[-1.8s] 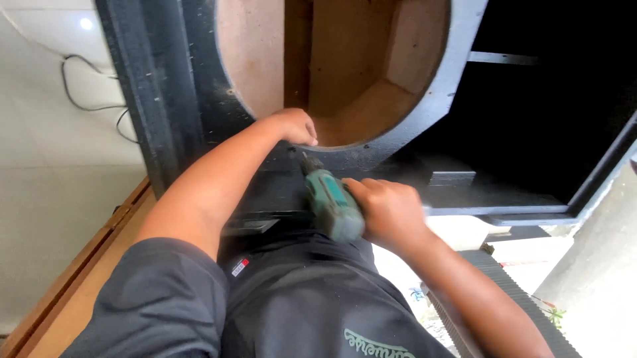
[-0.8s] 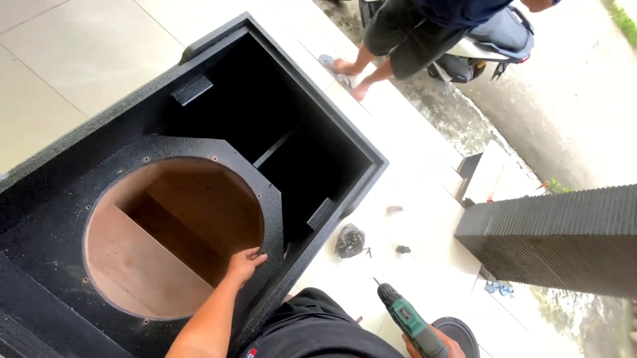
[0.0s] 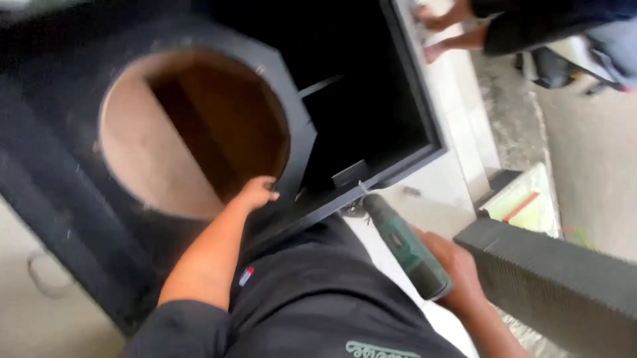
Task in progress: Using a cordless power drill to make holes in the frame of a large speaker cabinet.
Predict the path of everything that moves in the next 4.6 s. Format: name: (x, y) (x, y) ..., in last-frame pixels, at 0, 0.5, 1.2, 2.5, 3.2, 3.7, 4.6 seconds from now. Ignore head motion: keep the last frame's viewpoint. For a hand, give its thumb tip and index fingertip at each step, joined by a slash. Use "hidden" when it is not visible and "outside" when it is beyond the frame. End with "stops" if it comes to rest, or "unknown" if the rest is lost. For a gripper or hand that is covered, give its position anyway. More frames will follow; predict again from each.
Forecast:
green cordless power drill: (406, 249) (322, 227) (323, 223) (316, 227) (321, 218) stops
left hand: (278, 196)/(273, 181) (293, 218)/(290, 198) (298, 218)/(296, 197) (297, 211)/(300, 195) stops
right hand: (402, 259)/(407, 237) (335, 210)/(328, 209) (338, 213)/(326, 207) (329, 211)/(321, 209) (333, 217)/(330, 209) (337, 215)/(330, 208) (336, 225)/(329, 211)

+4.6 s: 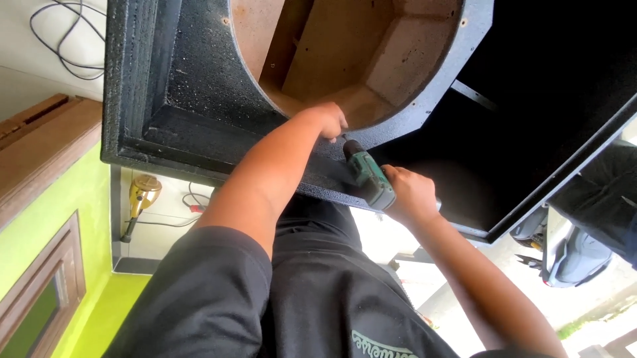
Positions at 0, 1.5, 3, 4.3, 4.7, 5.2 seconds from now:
left hand: (333, 144)/(344, 133) (333, 144)/(343, 135) (427, 223)/(428, 206) (418, 199)/(407, 202) (404, 156)/(385, 173) (332, 145)/(340, 134)
right hand: (379, 194)/(381, 176) (384, 198)/(385, 160) (378, 195)/(387, 178) (380, 187)/(378, 169) stops

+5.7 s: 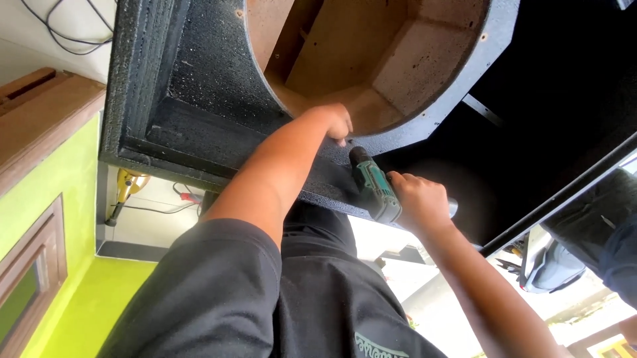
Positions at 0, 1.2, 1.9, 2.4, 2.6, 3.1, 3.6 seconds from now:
green cordless power drill: (376, 187) (378, 191) (378, 189) (380, 191) (380, 191) (387, 194) (436, 244)
left hand: (342, 147)/(350, 135) (344, 146)/(351, 134) (342, 150)/(352, 137) (344, 149)/(352, 137) (344, 147)/(351, 136) (313, 127)/(294, 97) (294, 83)/(279, 57)
right hand: (394, 199)/(389, 175) (386, 210)/(386, 171) (392, 202)/(391, 180) (395, 204)/(394, 178) (394, 204)/(394, 178) (404, 207)/(401, 183) (435, 262)/(448, 238)

